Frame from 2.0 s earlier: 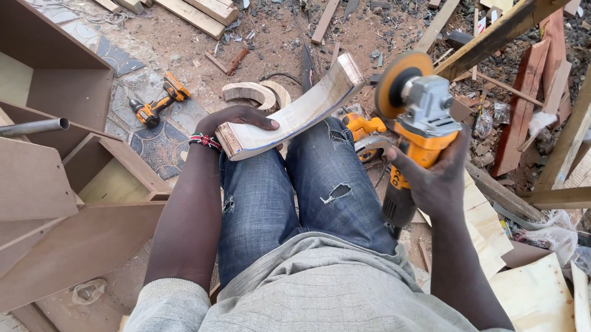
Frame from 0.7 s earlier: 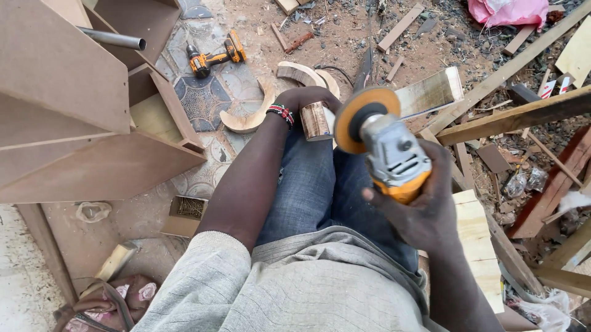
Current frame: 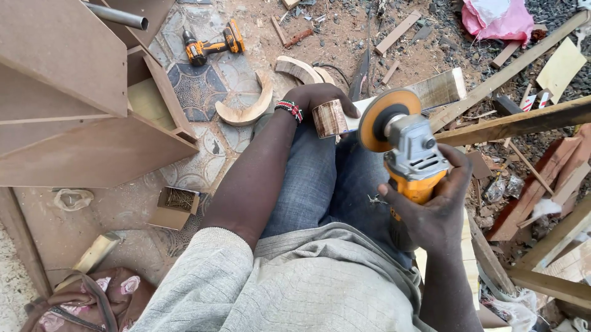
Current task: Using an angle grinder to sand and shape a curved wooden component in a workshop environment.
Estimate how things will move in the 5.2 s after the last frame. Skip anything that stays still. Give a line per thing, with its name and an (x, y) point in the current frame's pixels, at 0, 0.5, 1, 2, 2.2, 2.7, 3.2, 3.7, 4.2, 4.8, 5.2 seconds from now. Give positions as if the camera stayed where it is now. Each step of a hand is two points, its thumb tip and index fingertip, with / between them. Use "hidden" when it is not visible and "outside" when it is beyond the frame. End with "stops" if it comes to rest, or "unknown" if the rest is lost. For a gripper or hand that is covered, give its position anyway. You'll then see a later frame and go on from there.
orange and grey angle grinder: (415, 177) (450, 211) (449, 216) (454, 215) (438, 190) (398, 177) (424, 174) (408, 174) (384, 174) (409, 161) (414, 183)
curved crescent-shaped wooden piece: (379, 101) (383, 104) (380, 106) (380, 103) (375, 101) (387, 96) (383, 98) (393, 94) (387, 99) (401, 87) (381, 97)
left hand: (351, 118)/(354, 112) (344, 106)/(344, 109) (345, 109)/(344, 112) (340, 108)/(349, 115) (338, 108)/(349, 114) (335, 105)/(341, 104) (346, 120)/(355, 120) (336, 109)/(344, 104) (343, 94)/(344, 101) (344, 95)/(345, 100) (341, 96)/(340, 102)
right hand: (385, 191)/(439, 148) (448, 203)/(464, 177) (463, 201)/(465, 184) (457, 207)/(477, 191) (420, 180)/(455, 158) (365, 191)/(413, 153) (398, 179)/(441, 149) (372, 184)/(422, 147) (372, 192)/(396, 150) (372, 172)/(422, 134) (426, 148)/(421, 148)

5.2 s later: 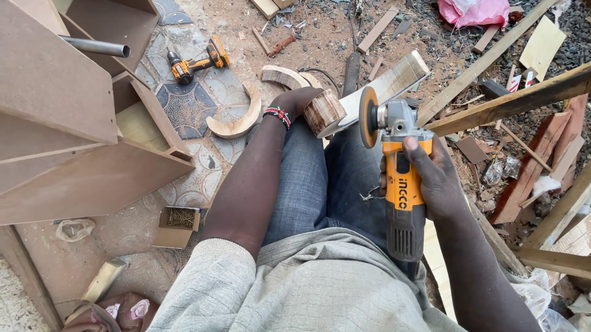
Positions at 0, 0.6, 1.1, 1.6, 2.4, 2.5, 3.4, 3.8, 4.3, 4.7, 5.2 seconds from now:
orange and grey angle grinder: (403, 175) (391, 190) (382, 199) (379, 201) (383, 191) (386, 192) (432, 218) (500, 129) (440, 40) (384, 71) (384, 76)
curved crescent-shaped wooden piece: (365, 95) (366, 97) (362, 89) (358, 92) (357, 88) (354, 89) (289, 53) (266, 32) (242, 18) (250, 9) (266, 42)
left hand: (325, 98)/(325, 103) (320, 95)/(322, 104) (331, 111)/(331, 109) (330, 111)/(333, 107) (313, 115)/(327, 105) (314, 113)/(329, 105) (279, 85)/(273, 78) (279, 47)/(260, 26) (258, 26)/(238, 24) (264, 32)/(241, 15) (242, 13)/(260, 18)
right hand: (409, 140)/(405, 141) (405, 151)/(384, 158) (388, 163)/(374, 167) (384, 165)/(367, 167) (368, 170)/(380, 163) (367, 168)/(379, 163) (429, 213)/(433, 191) (510, 109)/(525, 88) (466, 18)/(468, 6) (400, 49)/(394, 48) (403, 52)/(396, 51)

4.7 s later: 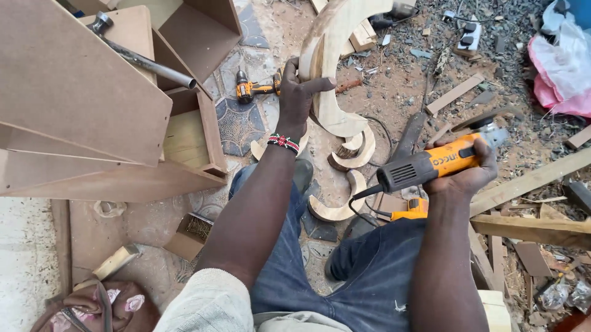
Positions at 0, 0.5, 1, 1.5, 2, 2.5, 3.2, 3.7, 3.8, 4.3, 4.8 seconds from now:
orange and grey angle grinder: (451, 157) (450, 160) (453, 162) (454, 164) (458, 161) (457, 161) (466, 170) (477, 185) (471, 183) (468, 177) (472, 181)
curved crescent-shaped wooden piece: (320, 65) (323, 103) (322, 86) (336, 73) (334, 92) (325, 98) (339, 143) (319, 167) (305, 154) (271, 160) (271, 160)
curved crescent-shaped wooden piece: (347, 206) (347, 206) (347, 206) (347, 206) (347, 206) (347, 206) (347, 206) (347, 206) (347, 206) (347, 206) (360, 209)
left hand: (329, 86)/(312, 62) (310, 69)/(330, 69) (316, 75)/(319, 63) (351, 103)/(332, 66) (325, 111)/(340, 91) (318, 110)/(328, 96) (347, 166)/(338, 160) (333, 182)/(327, 172) (317, 173)/(309, 164) (314, 172)/(310, 152) (334, 236)/(336, 224)
right hand: (479, 141)/(472, 136) (481, 143)/(473, 137) (487, 144)/(477, 139) (488, 145)/(477, 140) (489, 148)/(474, 137) (487, 146)/(474, 138) (500, 155)/(487, 149) (516, 172)/(498, 164) (511, 169)/(500, 164) (505, 160)/(487, 158) (508, 165)/(493, 161)

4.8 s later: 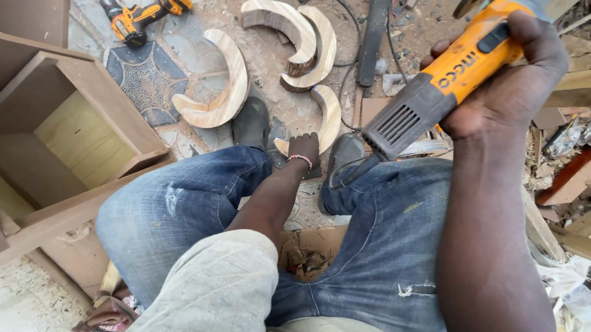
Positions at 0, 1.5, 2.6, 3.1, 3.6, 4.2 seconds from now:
orange and grey angle grinder: (460, 69) (476, 73) (472, 60) (430, 73) (392, 107) (361, 98)
curved crescent-shaped wooden piece: (325, 129) outside outside outside (4, 149) (61, 109)
left hand: (314, 155)/(312, 140) (31, 42)/outside (146, 13)/outside outside outside outside
right hand: (526, 25)/(497, 13) (529, 36)/outside (529, 19)/(497, 2) (456, 41)/(450, 15) (406, 82)/(390, 76) (367, 62)/(370, 63)

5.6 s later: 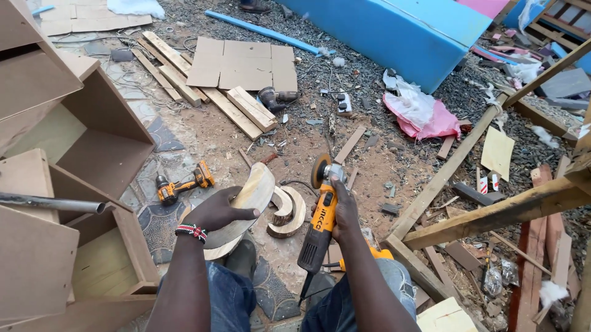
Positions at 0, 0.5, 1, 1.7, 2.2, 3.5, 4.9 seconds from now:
orange and grey angle grinder: (323, 214) (315, 205) (312, 210) (307, 215) (306, 216) (305, 213) (298, 216)
curved crescent-shaped wooden piece: (248, 203) (236, 197) (236, 191) (237, 191) (239, 190) (238, 196) (236, 198)
left hand: (255, 214)/(247, 198) (245, 188)/(235, 180) (217, 167)/(228, 195) (219, 170)/(223, 196) (222, 180)/(228, 176) (225, 183)/(229, 187) (226, 182)/(232, 185)
right hand: (334, 180)/(325, 193) (326, 172)/(321, 183) (315, 184)/(326, 185) (298, 187)/(309, 188) (292, 192)/(310, 180) (284, 192)/(310, 177) (273, 195)/(300, 177)

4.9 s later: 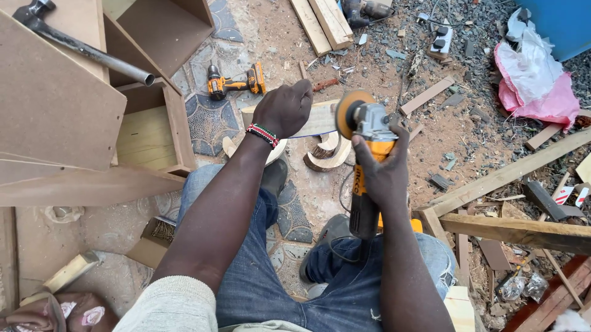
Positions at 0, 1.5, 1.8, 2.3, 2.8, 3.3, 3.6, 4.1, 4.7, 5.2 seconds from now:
right hand: (353, 133)/(388, 123) (362, 135)/(396, 127) (362, 137)/(393, 128) (351, 141)/(384, 130) (357, 137)/(395, 126) (347, 144)/(386, 130) (355, 142)/(393, 129) (354, 142)/(392, 130) (369, 135)/(395, 131) (365, 140)/(390, 133)

